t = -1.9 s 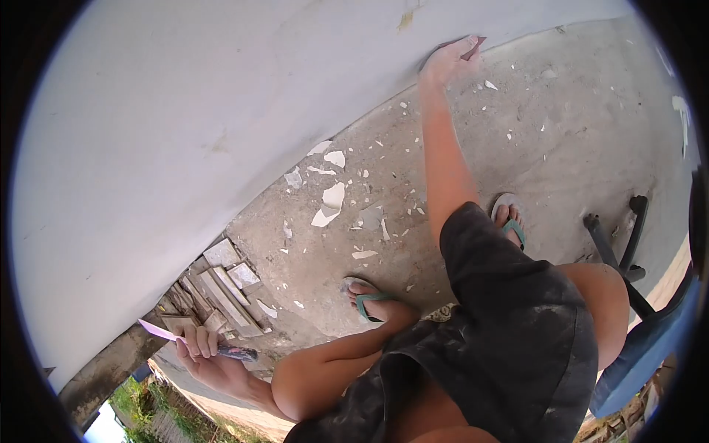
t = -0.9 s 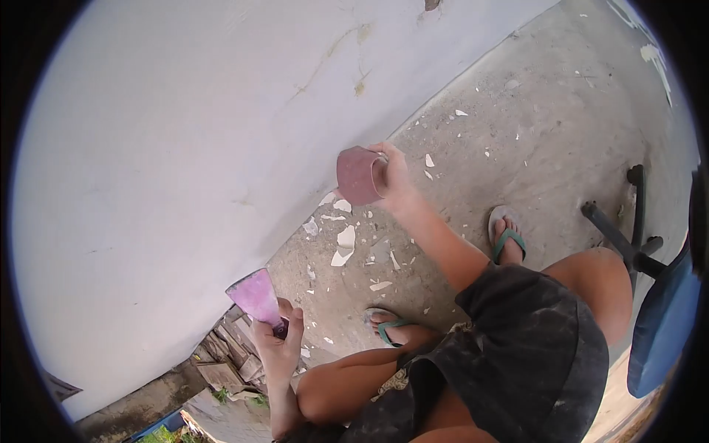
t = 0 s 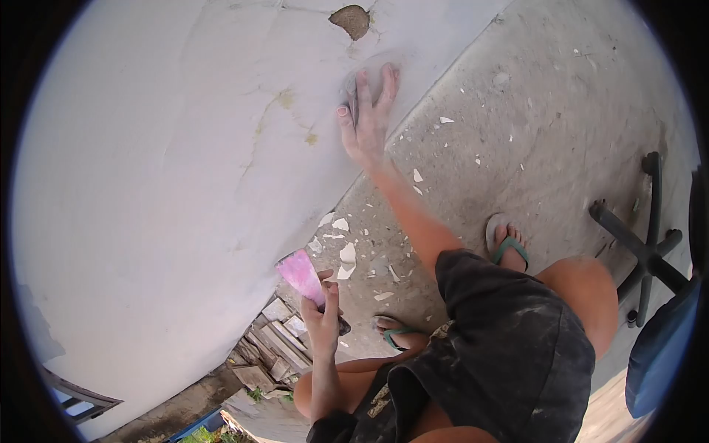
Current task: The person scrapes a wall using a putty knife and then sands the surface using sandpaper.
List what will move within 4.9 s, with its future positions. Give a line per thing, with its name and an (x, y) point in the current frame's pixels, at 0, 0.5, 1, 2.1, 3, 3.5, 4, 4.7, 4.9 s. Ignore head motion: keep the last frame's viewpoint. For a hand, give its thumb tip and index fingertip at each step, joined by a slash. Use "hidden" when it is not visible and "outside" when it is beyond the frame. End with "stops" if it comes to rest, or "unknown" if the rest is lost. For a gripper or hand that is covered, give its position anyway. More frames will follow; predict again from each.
maroon sandpaper sheet: (363, 91) (373, 81) (419, 53) (391, 111) (418, 75) (367, 50) (442, 33) (284, 79) outside
right hand: (337, 108)/(361, 71) (355, 78)/(388, 52) (407, 51)/(411, 49) (380, 118)/(391, 104) (400, 74)/(412, 60) (352, 74)/(361, 43) (416, 38)/(412, 26) (323, 68)/(305, 42) outside

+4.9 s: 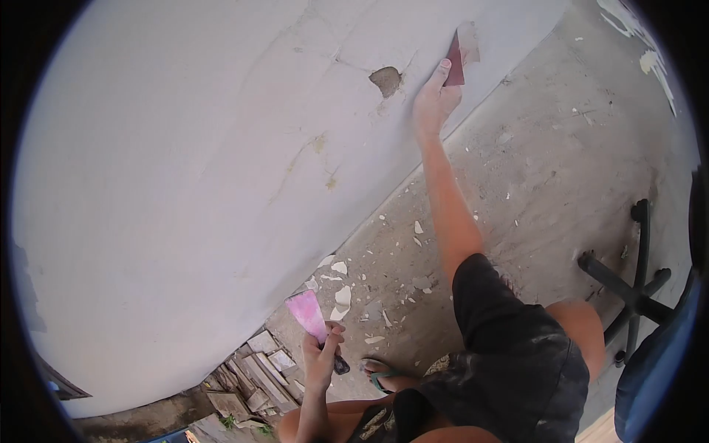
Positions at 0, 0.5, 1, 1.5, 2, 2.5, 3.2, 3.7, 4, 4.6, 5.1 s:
pink putty knife with dark handle: (318, 330) (321, 329) (322, 330) (312, 337) (315, 333) (332, 333) (331, 331) (334, 333) (333, 326) (338, 327) (334, 331)
maroon sandpaper sheet: (461, 55) (384, 49) (286, 140) (371, 37) (383, 47) (338, 82) (382, 5) outside (233, 177) (422, 6) (461, 42)
left hand: (337, 329)/(339, 329) (339, 329)/(340, 330) (342, 330)/(344, 330) (332, 338)/(336, 337) (329, 333)/(334, 332) (344, 333)/(313, 312) (343, 331)/(310, 309) (347, 336)/(314, 311) (345, 328)/(313, 303) (353, 330)/(321, 304) (347, 336)/(316, 309)
right hand: (435, 60)/(440, 45) (361, 81)/(368, 50) (339, 101)/(329, 70) (356, 60)/(360, 26) (352, 60)/(346, 25) (333, 114)/(328, 85) (373, 27)/outside outside (262, 171)/(223, 175) outside (382, 72)/(382, 38)

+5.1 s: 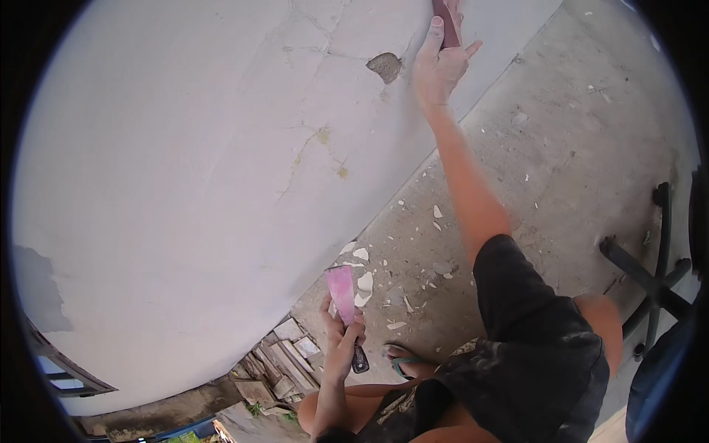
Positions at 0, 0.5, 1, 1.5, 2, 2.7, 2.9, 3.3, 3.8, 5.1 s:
maroon sandpaper sheet: (448, 20) (432, 27) (460, 5) (298, 143) (285, 146) outside (240, 198) (200, 140) (183, 231) (126, 52)
left hand: (360, 320)/(332, 294) (367, 320)/(341, 293) (363, 320)/(343, 295) (366, 311)/(349, 291) (359, 323)/(341, 299) (362, 321)/(346, 299) (359, 321)/(345, 299) (363, 311)/(350, 291) (365, 311)/(353, 288) (356, 325)/(336, 301)
right hand: (374, 60)/(367, 27) (423, 36)/(434, 18) (445, 8)/outside (315, 148)/(282, 152) (308, 156)/(276, 167) (319, 22)/outside (257, 204)/(223, 214) (228, 155)/(183, 150) (207, 184)/(179, 169) unknown

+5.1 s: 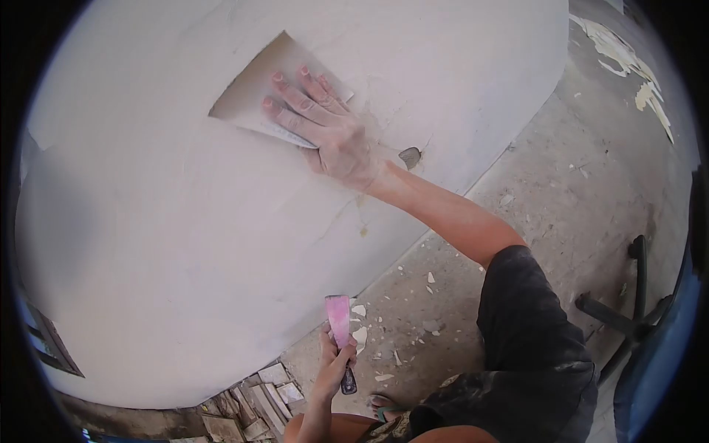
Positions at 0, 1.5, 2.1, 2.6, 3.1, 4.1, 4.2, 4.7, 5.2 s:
pink putty knife with dark handle: (341, 341) (352, 326) (377, 320) (396, 316) (439, 289) (479, 299) stops
maroon sandpaper sheet: (279, 92) (323, 33) (391, 315) (397, 315) (351, 326) (394, 336) (400, 326) (412, 311) (475, 165)
left hand: (353, 344)/(338, 325) (365, 326)/(345, 306) (383, 316)/(381, 309) (390, 308)/(400, 303) (345, 318)/(349, 313) (402, 339)/(398, 328) (404, 328)/(402, 318) (377, 316)/(375, 309) (313, 324)/(316, 319)
right hand: (359, 52)/(329, 25) (338, 37)/(331, 2) (385, 299)/(382, 310) (387, 304)/(376, 307) (420, 269)/(419, 261) (428, 319)/(418, 302) (414, 323)/(396, 320) (403, 312)/(390, 306) (467, 160)/(483, 160)

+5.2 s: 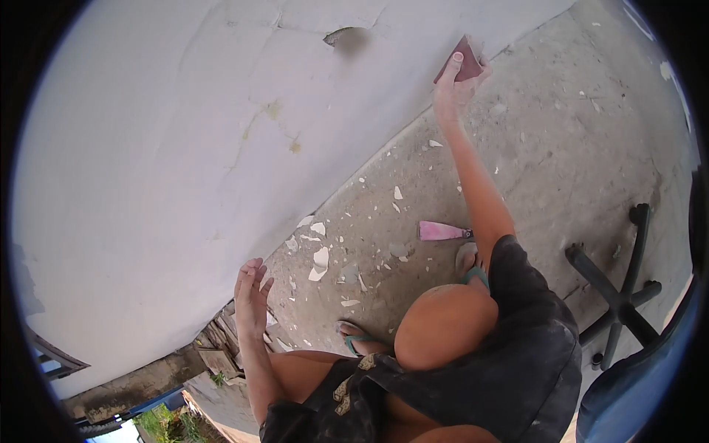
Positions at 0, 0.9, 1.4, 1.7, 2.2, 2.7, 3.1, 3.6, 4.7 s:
maroon sandpaper sheet: (462, 62) (423, 49) (338, 116) (371, 89) (378, 39) (384, 68) (376, 55) (377, 69) (412, 172)
left hand: (250, 271)/(257, 261) (257, 267)/(263, 256) (266, 268)/(273, 257) (266, 264)/(274, 255) (273, 259)/(282, 250) (271, 251)/(280, 243) (274, 246)/(282, 237) (277, 252)/(285, 243) (304, 231)/(300, 232)
right hand: (450, 54)/(473, 57) (392, 51)/(402, 24) (342, 114)/(325, 108) (372, 91)/(364, 68) (363, 56)/(357, 29) (362, 66)/(358, 42) (361, 66)/(356, 40) (366, 78)/(359, 53) (404, 164)/(406, 165)

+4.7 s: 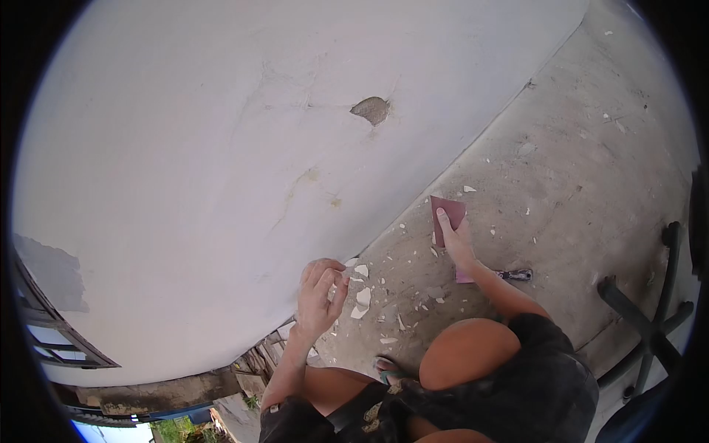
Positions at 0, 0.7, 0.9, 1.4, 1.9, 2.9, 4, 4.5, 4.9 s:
maroon sandpaper sheet: (446, 219) (447, 222) (446, 222) (444, 224) (442, 227) (466, 164) (338, 95) (323, 109) (410, 17)
left hand: (343, 279)/(340, 279) (360, 178)/(364, 121) (354, 173)/(358, 118) (333, 168)/(326, 112) unknown
right hand: (438, 212)/(441, 212) (437, 217)/(437, 221) (439, 213)/(437, 220) (437, 217)/(435, 226) (434, 220)/(434, 225) (455, 163)/(472, 140) (348, 94)/(321, 85) (327, 115)/(305, 110) (393, 33)/outside

